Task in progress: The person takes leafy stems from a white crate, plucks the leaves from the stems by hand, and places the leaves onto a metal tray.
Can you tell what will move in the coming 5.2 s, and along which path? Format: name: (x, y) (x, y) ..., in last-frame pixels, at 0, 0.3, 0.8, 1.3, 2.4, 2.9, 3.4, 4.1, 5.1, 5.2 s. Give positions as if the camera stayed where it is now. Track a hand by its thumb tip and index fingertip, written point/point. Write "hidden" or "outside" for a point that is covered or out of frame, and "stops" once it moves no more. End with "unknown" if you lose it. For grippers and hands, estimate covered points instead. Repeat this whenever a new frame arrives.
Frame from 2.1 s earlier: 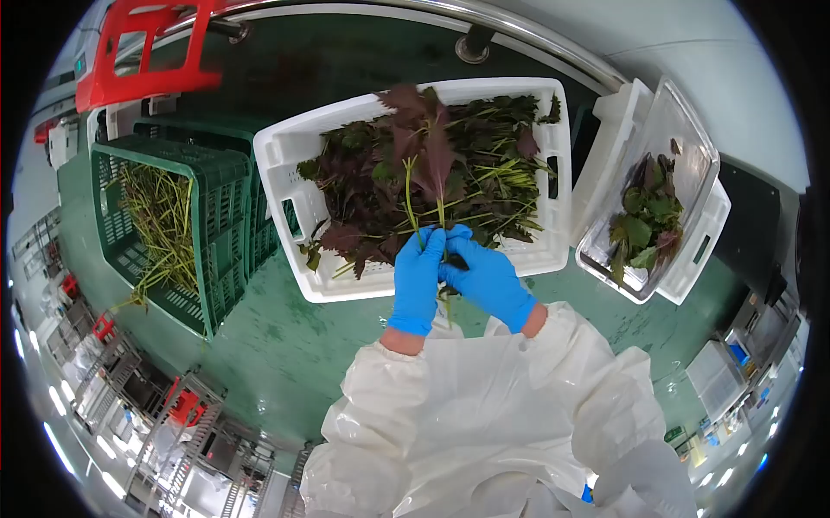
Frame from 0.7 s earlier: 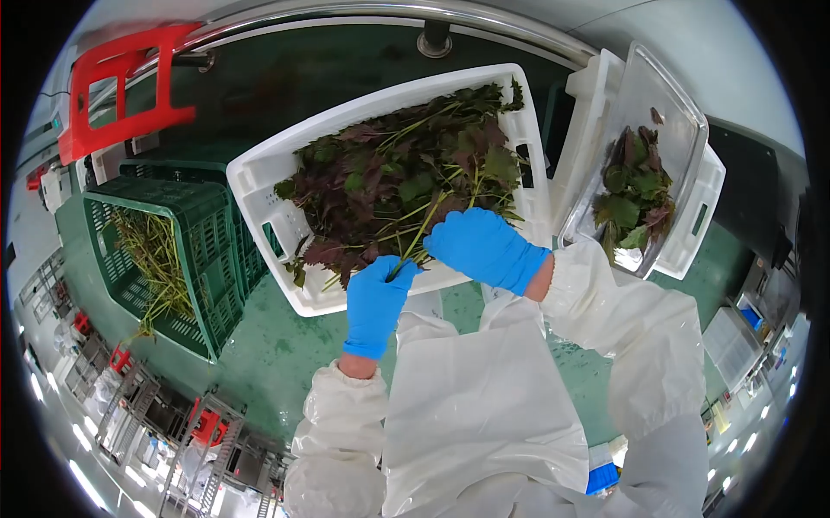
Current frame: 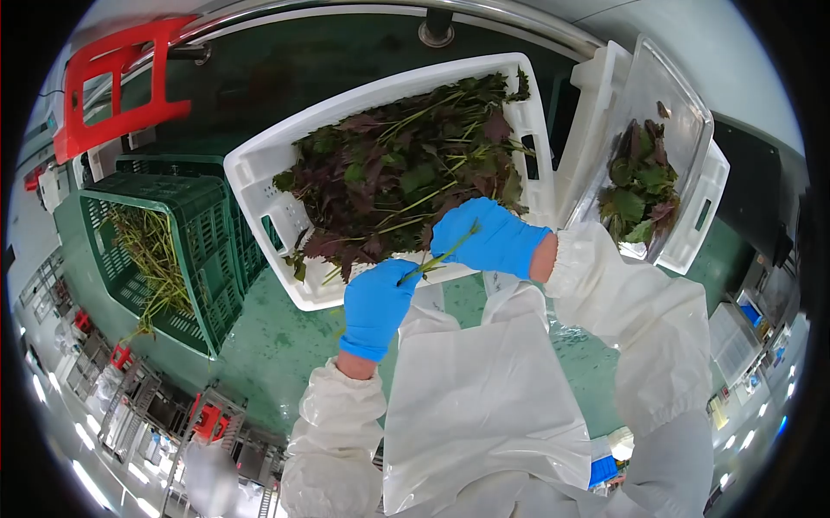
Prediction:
forked leafy perilla stem: (425, 267) (428, 269) (397, 270) (385, 275) (360, 249) (373, 248) (400, 263) (344, 270) hidden hidden
handful of plucked perilla leaves: hidden hidden hidden (519, 190) hidden (483, 258) (591, 191) (662, 141) hidden hidden
left hand: (416, 275)/(411, 269) (414, 278)/(411, 271) (382, 284)/(384, 285) (366, 302)/(378, 310) (379, 250)/(380, 250) (381, 261)/(378, 254) (397, 278)/(400, 273) (350, 268)/(372, 270) (138, 302)/(136, 297) (138, 303)/(127, 299)
right hand: (440, 257)/(433, 252) (449, 242)/(449, 241) (493, 206)/(482, 197) (512, 151)/(506, 154) (434, 239)/(417, 223) (469, 221)/(476, 222) (449, 256)/(450, 249) (671, 149)/(670, 144) (673, 175)/(681, 155) (647, 146)/(643, 121)

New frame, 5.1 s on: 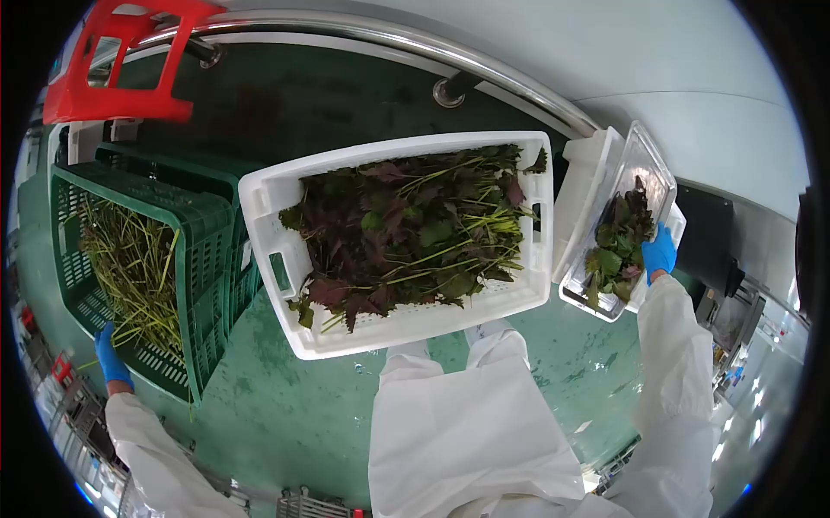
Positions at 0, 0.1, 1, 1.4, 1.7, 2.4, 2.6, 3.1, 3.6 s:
leafy perilla stem: hidden hidden (421, 236) (473, 265) (501, 290) (457, 294) (450, 299) (446, 304) (455, 296)
left hand: (102, 325)/(99, 318) (106, 328)/(92, 320) (435, 332)/(438, 318) (487, 280)/(489, 270) (497, 299)/(506, 304) (461, 315)/(472, 326) (452, 322)/(462, 333) (438, 321)/(445, 328) (433, 331)/(453, 342)
right hand: (648, 236)/(655, 219) (635, 216)/(633, 196) (469, 253)/(469, 248) (512, 304)/(509, 289) (543, 300)/(532, 286) (500, 272)/(496, 266) (471, 303)/(453, 287) (462, 312)/(457, 306) (511, 264)/(505, 250)

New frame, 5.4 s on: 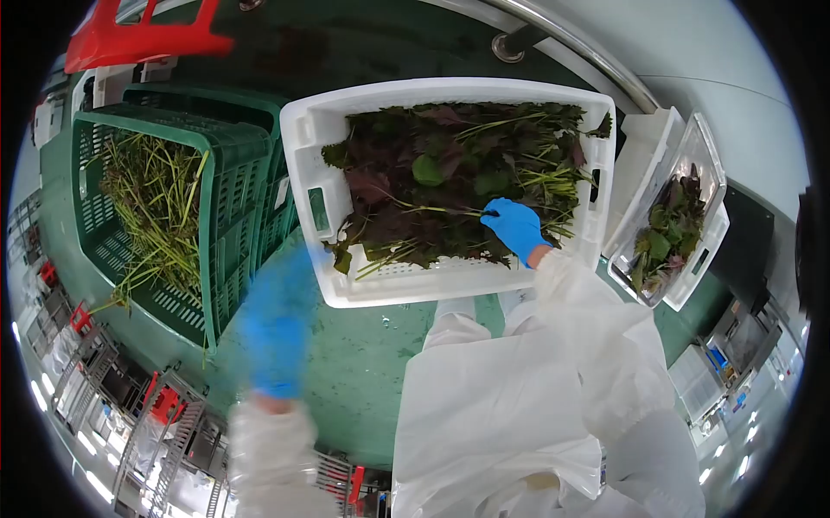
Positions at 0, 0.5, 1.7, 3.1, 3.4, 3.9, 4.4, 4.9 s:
leafy perilla stem: (421, 207) (487, 178) (538, 254) (537, 243) (525, 244) (532, 256) stops
left hand: (291, 279)/(283, 248) (496, 242)/(509, 242) (521, 282)/(513, 278) (532, 251)/(529, 260) (522, 254)/(514, 255) (527, 271)/(531, 259) (530, 276)/(533, 262) (514, 270)/(517, 280)
right hand: (487, 219)/(491, 212) (541, 227)/(534, 206) (553, 254)/(549, 244) (560, 248)/(556, 242) (595, 232)/(590, 226) (567, 230)/(569, 229) (556, 241)/(551, 225) (602, 218)/(601, 212)

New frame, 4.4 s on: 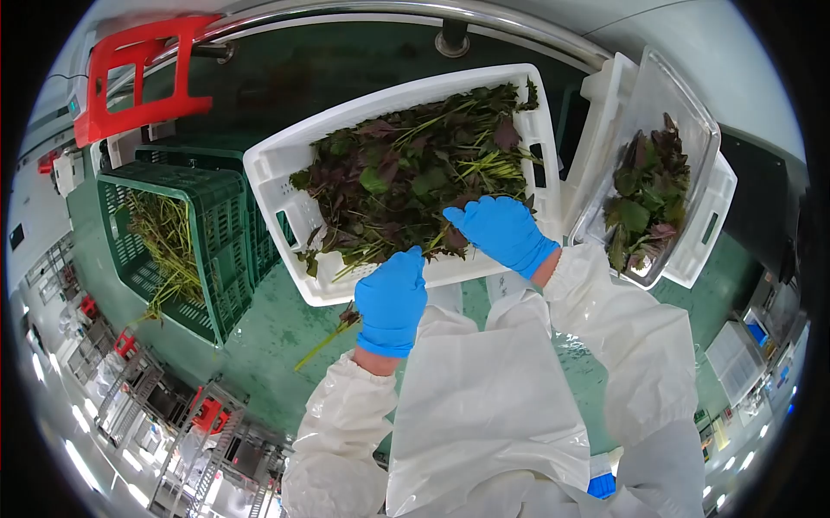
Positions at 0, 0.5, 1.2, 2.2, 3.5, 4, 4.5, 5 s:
leafy perilla stem: (421, 249) (418, 247) (464, 270) hidden hidden hidden hidden hidden
branched leafy perilla stem: hidden hidden hidden hidden (416, 172) (368, 182) (409, 206) (414, 211)
handful of plucked perilla leaves: hidden (510, 234) (535, 255) hidden hidden hidden hidden hidden
left hand: (420, 264)/(420, 251) (404, 260)/(410, 269) (440, 279)/(440, 292) (166, 295)/(153, 290) (412, 186)/(424, 178) (371, 195)/(387, 187) (406, 217)/(421, 220) (417, 222)/(420, 223)
right hand: (464, 227)/(454, 212) (492, 196)/(499, 189) (542, 236)/(536, 237) (480, 141)/(459, 133) (429, 213)/(435, 203) (450, 252)/(445, 240) (445, 210)/(435, 197) (450, 215)/(449, 213)

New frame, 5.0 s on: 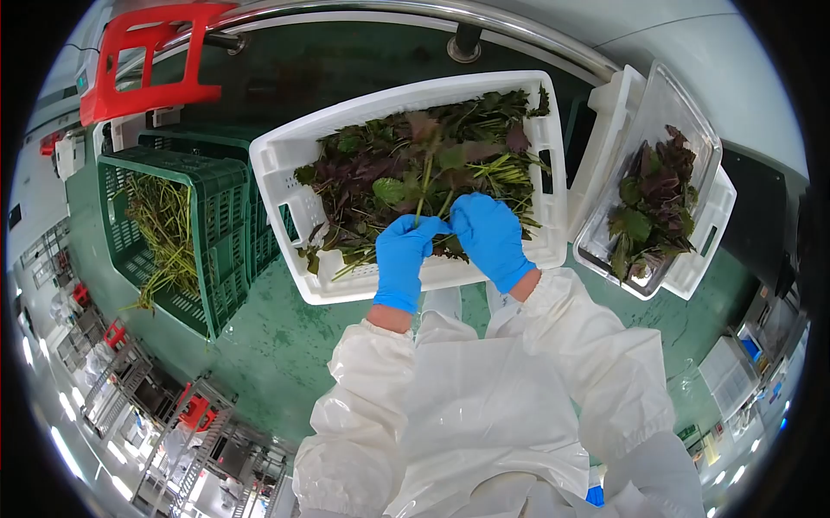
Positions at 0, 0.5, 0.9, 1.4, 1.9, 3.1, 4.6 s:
branched leafy perilla stem: (425, 207) (435, 230) (421, 217) (385, 194) (404, 236) (413, 228) (439, 225)
handful of plucked perilla leaves: hidden hidden hidden hidden hidden (466, 262) (493, 231)
left hand: (428, 218)/(431, 220) (437, 236)/(444, 244) (427, 223)/(443, 234) (382, 196)/(405, 200) (433, 258)/(441, 260) (419, 253)/(425, 242) (431, 237)/(430, 235)
right hand: (462, 213)/(461, 211) (465, 225)/(424, 218) (460, 206)/(457, 201) (440, 273)/(432, 261) (451, 265)/(452, 265) (454, 240)/(455, 243) (482, 206)/(483, 205)

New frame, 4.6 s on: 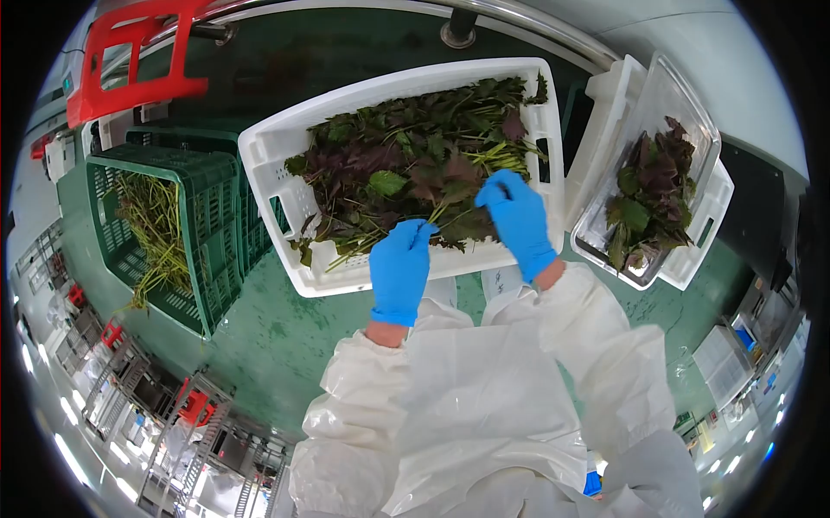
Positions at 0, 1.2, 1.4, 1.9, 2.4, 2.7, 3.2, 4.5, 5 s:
branched leafy perilla stem: (434, 216) (423, 233) (429, 231) (414, 232) (415, 230) (429, 236) (407, 265) hidden hidden
bunch of leafy perilla stems: hidden hidden hidden hidden hidden hidden hidden (469, 164) (445, 174)
handful of plucked perilla leaves: (490, 223) (488, 239) (493, 237) (503, 234) (511, 231) (497, 240) (474, 256) hidden hidden
left hand: (426, 230)/(426, 227) (414, 236)/(430, 250) (419, 234)/(439, 248) (427, 237)/(427, 250) (434, 243)/(435, 259) (435, 252)/(434, 269) (384, 280)/(394, 280) (458, 241)/(450, 213) (366, 253)/(353, 239)
right hand: (479, 197)/(480, 196) (486, 209)/(481, 201) (450, 234)/(445, 214) (465, 235)/(466, 227) (507, 207)/(496, 218) (464, 222)/(457, 213) (477, 224)/(472, 226) (627, 176)/(619, 143) (474, 175)/(471, 172)

